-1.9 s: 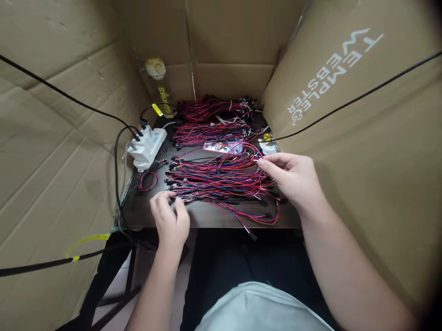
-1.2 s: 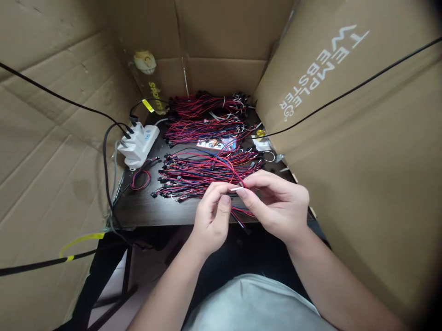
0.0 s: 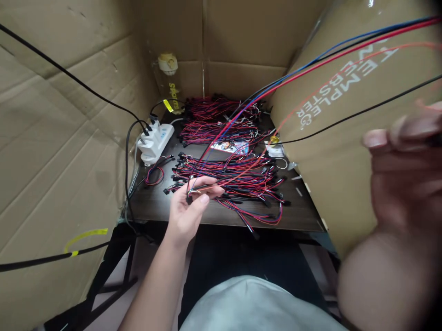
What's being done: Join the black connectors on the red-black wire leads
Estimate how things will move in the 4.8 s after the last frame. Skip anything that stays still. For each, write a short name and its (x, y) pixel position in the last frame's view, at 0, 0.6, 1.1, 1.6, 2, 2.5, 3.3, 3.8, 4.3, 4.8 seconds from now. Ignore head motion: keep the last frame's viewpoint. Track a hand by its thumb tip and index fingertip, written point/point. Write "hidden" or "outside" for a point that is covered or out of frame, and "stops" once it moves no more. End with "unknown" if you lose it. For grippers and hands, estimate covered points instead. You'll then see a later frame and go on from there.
red, black, blue and orange wire harness: (287, 81) (277, 86) (259, 163) (248, 155) (239, 157) (223, 155) (248, 162) (244, 151) (212, 148) (212, 148)
left hand: (208, 193)/(212, 180) (251, 212)/(245, 182) (274, 125)/(268, 109) (259, 121)/(253, 140) (266, 108)/(247, 130) (163, 51)/(179, 86) (255, 146)/(247, 155) (238, 137)/(230, 152) (195, 114)/(201, 131) (186, 109)/(197, 126)

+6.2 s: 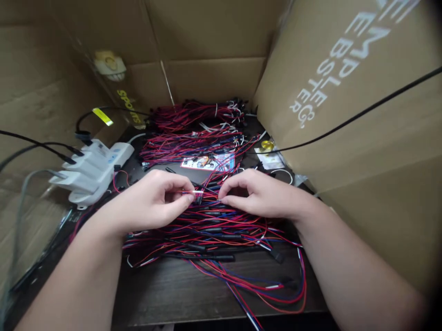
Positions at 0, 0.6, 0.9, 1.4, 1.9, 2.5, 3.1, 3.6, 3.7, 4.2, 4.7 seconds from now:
red, black, blue and orange wire harness: (209, 188) (207, 188) (200, 191) (207, 199) (210, 203) (209, 202) (210, 204) (204, 201) (201, 200) (198, 193) (204, 187)
left hand: (195, 201)/(190, 208) (199, 201)/(198, 205) (192, 187)/(192, 190) (203, 199)/(206, 200) (207, 200)/(208, 201) (205, 198)/(202, 203) (204, 204)/(207, 207) (196, 202)/(196, 213) (194, 200)/(194, 211) (193, 193)/(192, 204) (194, 194)/(192, 204)
right hand: (226, 201)/(220, 204) (216, 202)/(214, 204) (211, 207)/(213, 208) (212, 213)/(217, 217) (215, 218)/(222, 222) (217, 220)/(221, 222) (215, 214)/(220, 221) (207, 205)/(203, 209) (204, 201)/(201, 205) (204, 194)/(205, 199) (202, 172)/(205, 181)

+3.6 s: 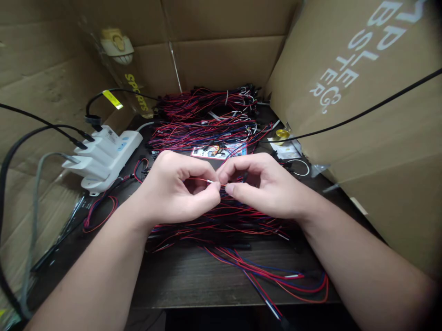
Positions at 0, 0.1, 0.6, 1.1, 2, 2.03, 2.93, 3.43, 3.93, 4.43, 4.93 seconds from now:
red, black, blue and orange wire harness: (222, 186) (220, 184) (217, 177) (222, 171) (218, 176) (218, 176) (218, 169) (221, 163) (217, 162) (221, 156) (217, 159)
looped red and blue wire lead: (296, 282) (296, 282) (296, 282) (296, 282) (296, 282) (296, 282) (296, 282) (296, 282) (289, 276) (294, 209) hidden
red and blue wire lead with black plug: (261, 291) (261, 291) (261, 291) (261, 291) (261, 291) (261, 291) (261, 291) (261, 291) (261, 291) (261, 291) (254, 274)
left hand: (214, 186)/(214, 197) (212, 184)/(212, 196) (211, 177)/(211, 188) (212, 178)/(210, 188) (211, 178)/(206, 190) (211, 178)/(206, 190) (211, 170)/(206, 181) (210, 165)/(206, 176) (209, 162)/(201, 177) (213, 163)/(212, 171) (210, 163)/(210, 169)
right hand: (225, 190)/(222, 193) (223, 185)/(220, 189) (224, 177)/(224, 183) (221, 154)/(223, 165) (222, 168)/(221, 175) (222, 169)/(221, 175) (219, 165)/(222, 174) (227, 154)/(225, 150) outside (254, 221)/(248, 224) (272, 277)/(279, 288)

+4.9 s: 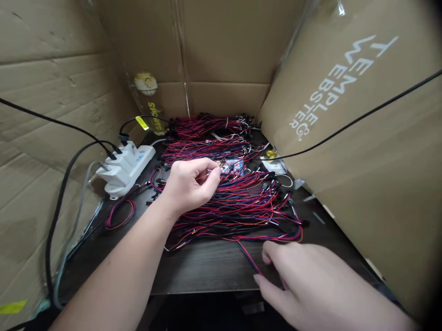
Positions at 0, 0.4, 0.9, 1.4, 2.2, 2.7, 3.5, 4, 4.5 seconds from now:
red, black, blue and orange wire harness: (225, 170) (227, 168) (229, 170) (226, 168) (226, 178) (223, 180) stops
red and blue wire lead with black plug: (252, 261) (256, 258) (261, 245) (269, 242) stops
left hand: (220, 172)/(219, 177) (221, 172)/(220, 178) (223, 174)/(224, 179) (223, 170)/(225, 174) (222, 180)/(219, 189) (219, 182)/(217, 192) (216, 176)/(212, 188) stops
right hand: (266, 262)/(271, 270) (279, 267)/(275, 275) (274, 233)/(275, 235) (225, 169)/(224, 173) (229, 178)/(231, 182) (227, 181)/(223, 182) (226, 184)/(222, 185) (224, 184)/(222, 186) (226, 185)/(224, 190)

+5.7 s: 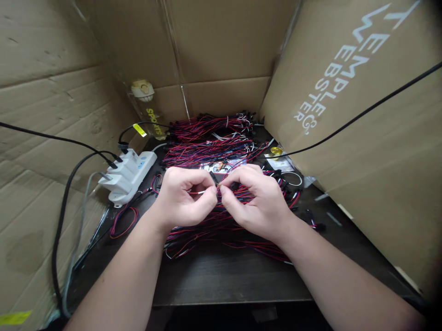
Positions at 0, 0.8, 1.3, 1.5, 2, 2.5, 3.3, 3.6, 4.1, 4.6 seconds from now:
left hand: (213, 191)/(209, 201) (214, 197)/(213, 202) (215, 189)/(212, 199) (215, 187)/(211, 198) (213, 184)/(208, 195) (212, 185)/(210, 193) stops

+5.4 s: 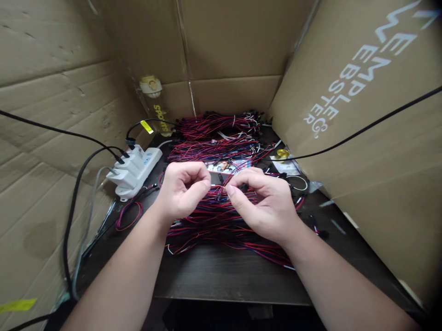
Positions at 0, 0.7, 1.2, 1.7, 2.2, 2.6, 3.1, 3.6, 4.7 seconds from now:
left hand: (209, 182)/(203, 193) (213, 183)/(208, 192) (216, 186)/(211, 194) (217, 189)/(216, 194) (217, 190)/(216, 195) (220, 189)/(219, 194) (223, 186)/(218, 186) (222, 186)/(218, 187) (223, 188)/(221, 190)

